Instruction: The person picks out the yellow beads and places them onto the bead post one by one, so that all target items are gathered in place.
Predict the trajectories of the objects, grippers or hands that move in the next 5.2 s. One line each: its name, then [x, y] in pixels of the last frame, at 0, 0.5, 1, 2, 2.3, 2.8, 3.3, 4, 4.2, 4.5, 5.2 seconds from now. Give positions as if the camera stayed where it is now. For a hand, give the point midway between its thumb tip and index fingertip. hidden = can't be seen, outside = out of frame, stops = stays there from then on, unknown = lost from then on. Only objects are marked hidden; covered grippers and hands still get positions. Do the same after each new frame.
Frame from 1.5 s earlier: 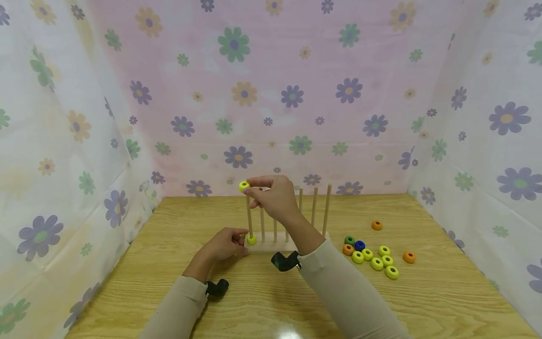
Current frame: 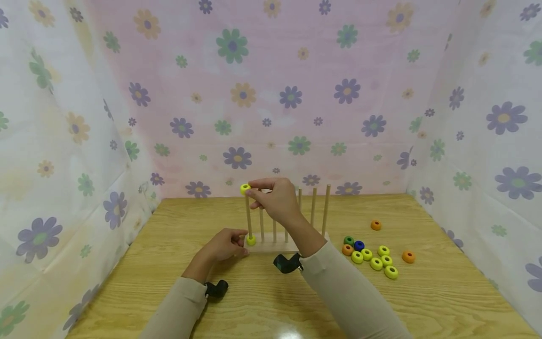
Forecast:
yellow bead: [245, 189] [250, 236] stops
right hand: [251, 188] [252, 188] [252, 188] [269, 198] [276, 205] [283, 216] [291, 231] [310, 247] [318, 251] [328, 251] [352, 247]

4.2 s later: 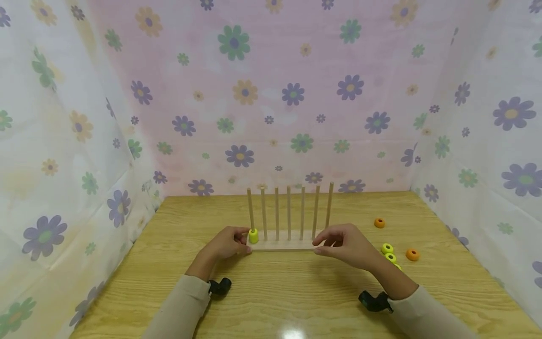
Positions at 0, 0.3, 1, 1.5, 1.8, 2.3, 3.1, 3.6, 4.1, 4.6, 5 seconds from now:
yellow bead: [370, 253] [370, 253] [370, 253] [370, 253] [370, 253] [370, 253] [370, 252] [370, 251] [370, 250] [370, 244] [369, 237]
right hand: [321, 249] [331, 249] [355, 245] [367, 246] [371, 246] [374, 248] [375, 252] [374, 251] [373, 250] [374, 244] [372, 237]

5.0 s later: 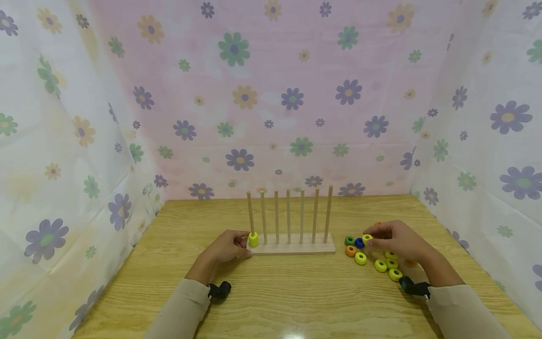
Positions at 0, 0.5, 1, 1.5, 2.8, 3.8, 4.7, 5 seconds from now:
yellow bead: [368, 239] [366, 235] [356, 233] [351, 221] [325, 209] [309, 205] [299, 202] [295, 201]
right hand: [372, 240] [370, 236] [359, 234] [355, 224] [330, 211] [314, 209] [303, 204] [299, 202]

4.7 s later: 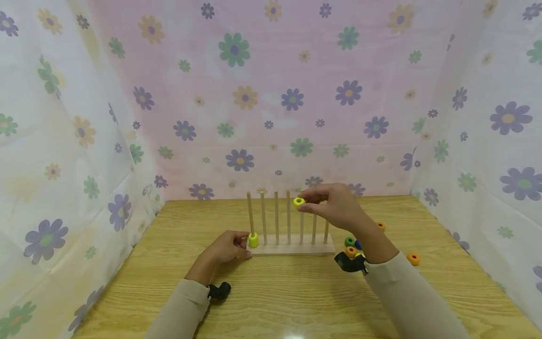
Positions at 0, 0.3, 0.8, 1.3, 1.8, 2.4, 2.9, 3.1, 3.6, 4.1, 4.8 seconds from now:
yellow bead: [299, 202] [295, 201] [285, 200] [276, 199] [268, 196] [259, 191] [253, 190] [251, 190] stops
right hand: [303, 205] [298, 203] [289, 201] [279, 201] [272, 198] [263, 192] [257, 191] stops

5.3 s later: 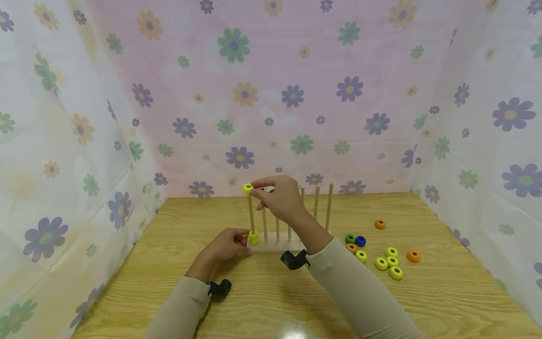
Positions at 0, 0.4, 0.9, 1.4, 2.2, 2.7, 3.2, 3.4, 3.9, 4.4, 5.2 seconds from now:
yellow bead: [248, 188] [248, 189] [247, 190] [253, 230] stops
right hand: [254, 188] [254, 189] [255, 189] [255, 189] [256, 190] [257, 196] [265, 206] [270, 209] [285, 224] [302, 236] [332, 247]

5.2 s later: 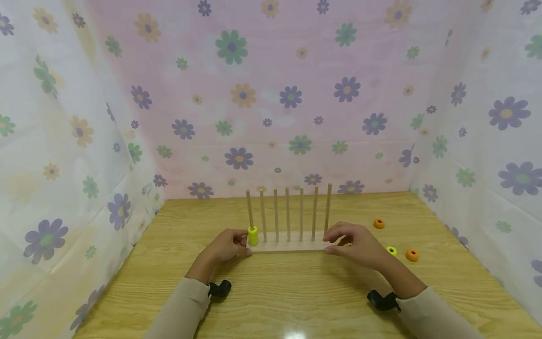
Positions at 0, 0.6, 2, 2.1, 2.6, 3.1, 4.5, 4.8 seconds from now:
yellow bead: [360, 255] [360, 255] [359, 255] [359, 255] [359, 255] [359, 253] [350, 240] [345, 232]
right hand: [331, 246] [353, 247] [367, 255] [367, 255] [367, 255] [366, 255] [357, 241] [351, 234]

